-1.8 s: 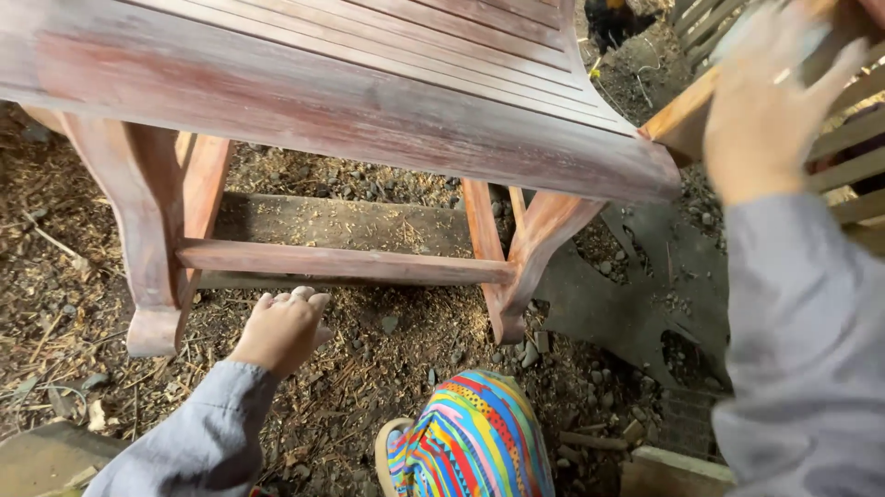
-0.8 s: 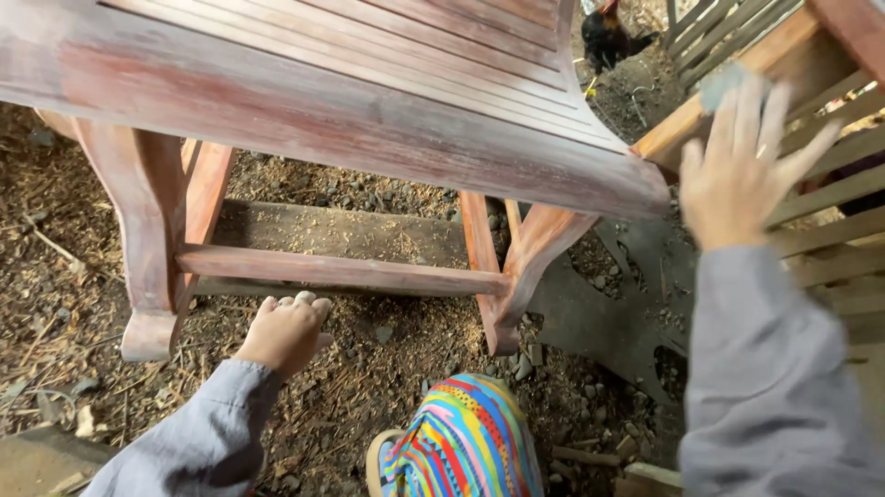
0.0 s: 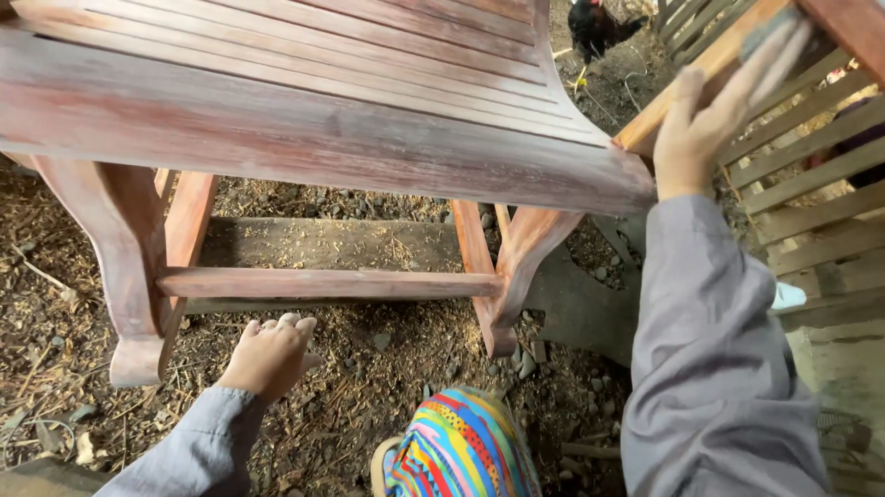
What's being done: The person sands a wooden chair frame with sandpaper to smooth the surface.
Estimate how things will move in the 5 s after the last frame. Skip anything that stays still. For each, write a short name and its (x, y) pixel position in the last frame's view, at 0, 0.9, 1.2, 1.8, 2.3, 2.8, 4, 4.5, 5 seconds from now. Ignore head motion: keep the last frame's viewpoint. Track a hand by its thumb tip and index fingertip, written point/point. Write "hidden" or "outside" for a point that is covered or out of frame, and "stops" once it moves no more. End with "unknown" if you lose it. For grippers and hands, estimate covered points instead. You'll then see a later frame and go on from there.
small grey piece of sandpaper: (769, 36) (757, 41) (728, 56) (704, 71) (665, 136) (664, 124) (743, 100) (631, 154) (545, 219)
left hand: (321, 361)/(309, 328) (309, 364)/(299, 329) (319, 361)/(305, 335) (306, 352)/(309, 327) (303, 338)/(312, 340) (304, 345)/(311, 352) unknown
right hand: (697, 70)/(793, 27) (764, 25)/(808, 29) (778, 8)/(780, 33) (757, 38)/(754, 57) (691, 117)/(737, 130) (692, 100)/(743, 96) (771, 78)/(778, 74) (648, 150)/(666, 148) (571, 216)/(579, 205)

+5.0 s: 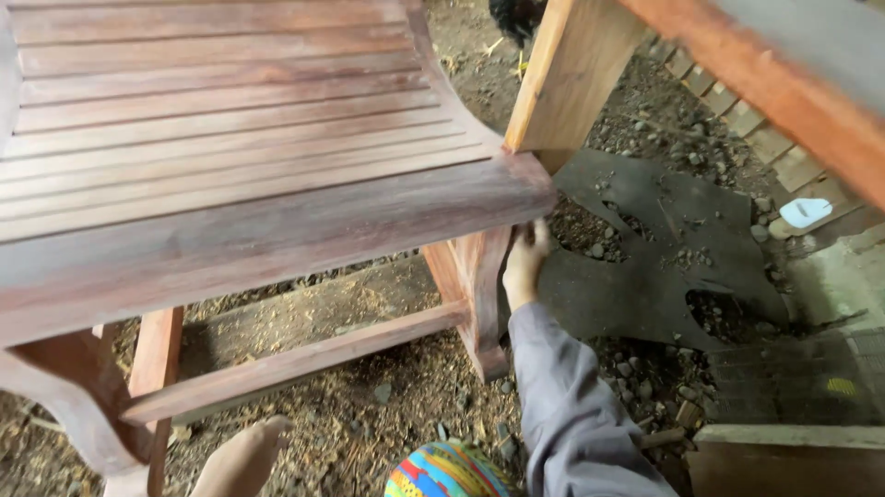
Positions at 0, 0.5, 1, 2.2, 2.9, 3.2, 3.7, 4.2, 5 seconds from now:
small grey piece of sandpaper: (486, 243) (427, 326) (442, 322) (416, 351) (380, 366) (323, 385) (214, 421) (196, 422) (168, 449)
right hand: (525, 224)/(530, 211) (432, 323)/(425, 329) (439, 322)/(432, 322) (417, 346)/(409, 342) (391, 352)/(373, 354) (334, 371)/(319, 375) (220, 418)/(209, 415) (191, 425)/(185, 417) (152, 474)/(135, 476)

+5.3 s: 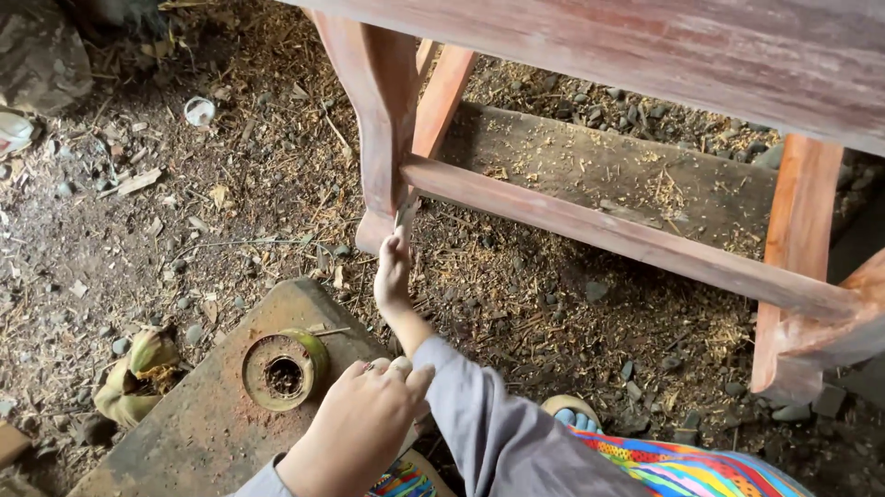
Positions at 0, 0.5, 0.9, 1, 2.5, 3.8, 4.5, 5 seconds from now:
small grey piece of sandpaper: (407, 211) (412, 202) hidden hidden hidden (400, 235) (406, 220) (409, 211)
left hand: (426, 406)/(422, 383) (432, 399)/(435, 372) (431, 405)/(433, 384) (422, 410)/(428, 384) (436, 422)/(429, 396) (445, 426)/(440, 384) (433, 439)/(426, 395) (441, 429)/(430, 399)
right hand: (400, 229)/(405, 202) (416, 193)/(418, 184) (372, 205)/(399, 177) (364, 222)/(390, 191) (367, 216)/(409, 185) (355, 257)/(401, 221) (419, 182)/(397, 182) (407, 215)/(398, 199)

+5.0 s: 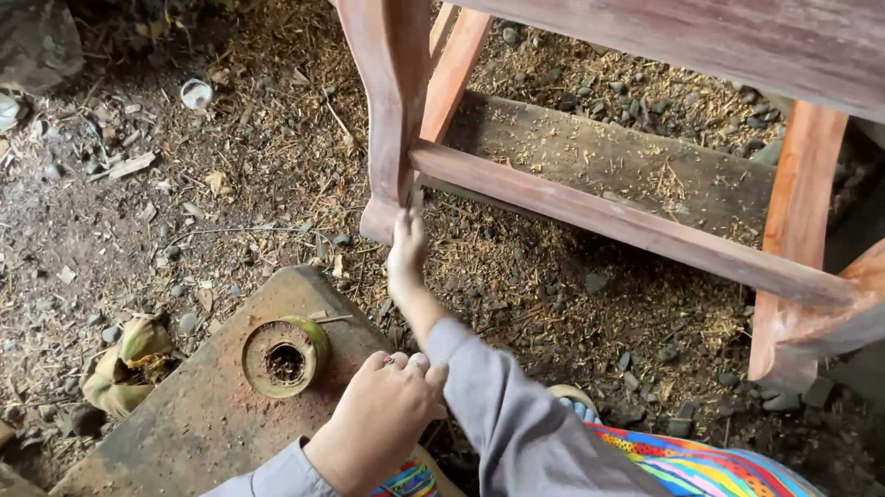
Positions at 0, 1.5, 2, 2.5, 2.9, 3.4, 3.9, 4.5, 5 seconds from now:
small grey piece of sandpaper: (413, 197) (758, 307) hidden hidden hidden (768, 248) (771, 301) (769, 336) (823, 341)
left hand: (447, 414)/(436, 383) (532, 382)/(521, 363) (531, 374)/(518, 349) (521, 363)/(511, 343) (526, 362)/(512, 340) (525, 357)/(510, 330) (536, 358)/(517, 337) (544, 357)/(529, 342) (558, 206)/(570, 189)
right hand: (412, 201)/(402, 185) (725, 300)/(750, 291) (773, 360)/(754, 319) (707, 331)/(746, 287) (739, 295)/(771, 258) (739, 280)/(741, 275) (714, 338)/(756, 286) (757, 362)/(761, 340) (832, 332)/(862, 336)

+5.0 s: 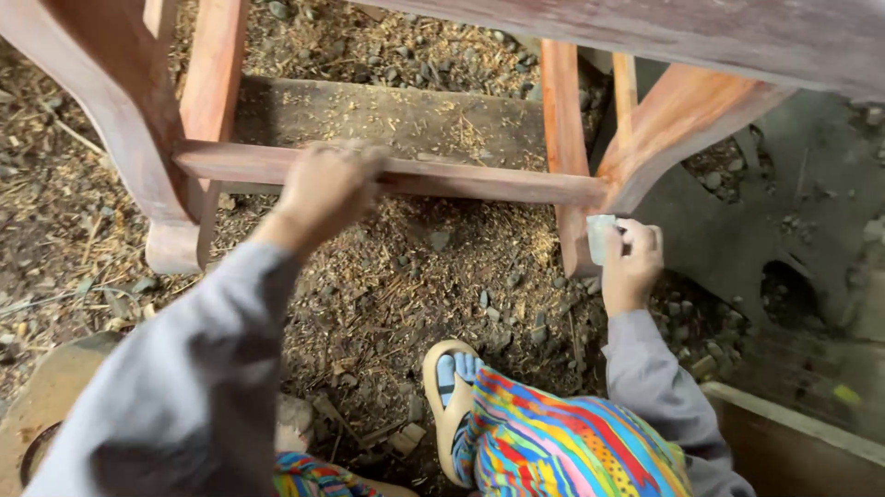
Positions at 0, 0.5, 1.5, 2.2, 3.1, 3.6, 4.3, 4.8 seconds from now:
small grey piece of sandpaper: (602, 237) (582, 239) (593, 225) (605, 210) (622, 186) (607, 212) (611, 207) (643, 184)
left hand: (371, 186)/(375, 167) (269, 161)/(258, 152) (262, 163)/(251, 145) (254, 158)/(250, 146) (247, 163)/(250, 150) (251, 171)/(247, 151) (263, 187)/(247, 152) (241, 165)/(246, 155)
right hand: (606, 229)/(621, 225) (583, 236)/(603, 231) (595, 208)/(613, 213) (618, 186)/(623, 200) (630, 170)/(642, 184) (617, 182)/(632, 197) (622, 178)/(642, 187) (656, 153)/(672, 175)

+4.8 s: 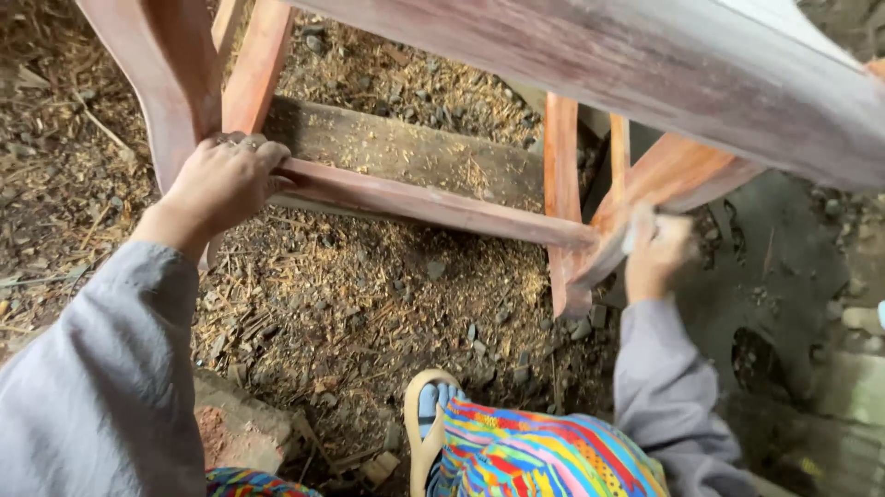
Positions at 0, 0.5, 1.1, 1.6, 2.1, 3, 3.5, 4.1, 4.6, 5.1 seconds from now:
small grey piece of sandpaper: (636, 231) (606, 240) hidden hidden hidden hidden (525, 227) (550, 224) (515, 220) (519, 218)
left hand: (276, 168)/(281, 160) (283, 193)/(277, 159) (286, 187)/(281, 158) (279, 164)/(284, 153) (284, 160)/(286, 159) (273, 162)/(280, 161) (283, 185)/(279, 156) (279, 191)/(275, 157) (279, 187)/(278, 159) (282, 183)/(283, 157)
right hand: (649, 203)/(662, 225) (612, 217)/(622, 233) (601, 210)/(597, 218) (608, 215)/(607, 228) (587, 198)/(609, 173) (600, 225)/(604, 229) (535, 237)/(530, 222) (551, 230)/(531, 216) (526, 226)/(512, 214) (523, 227)/(517, 215)

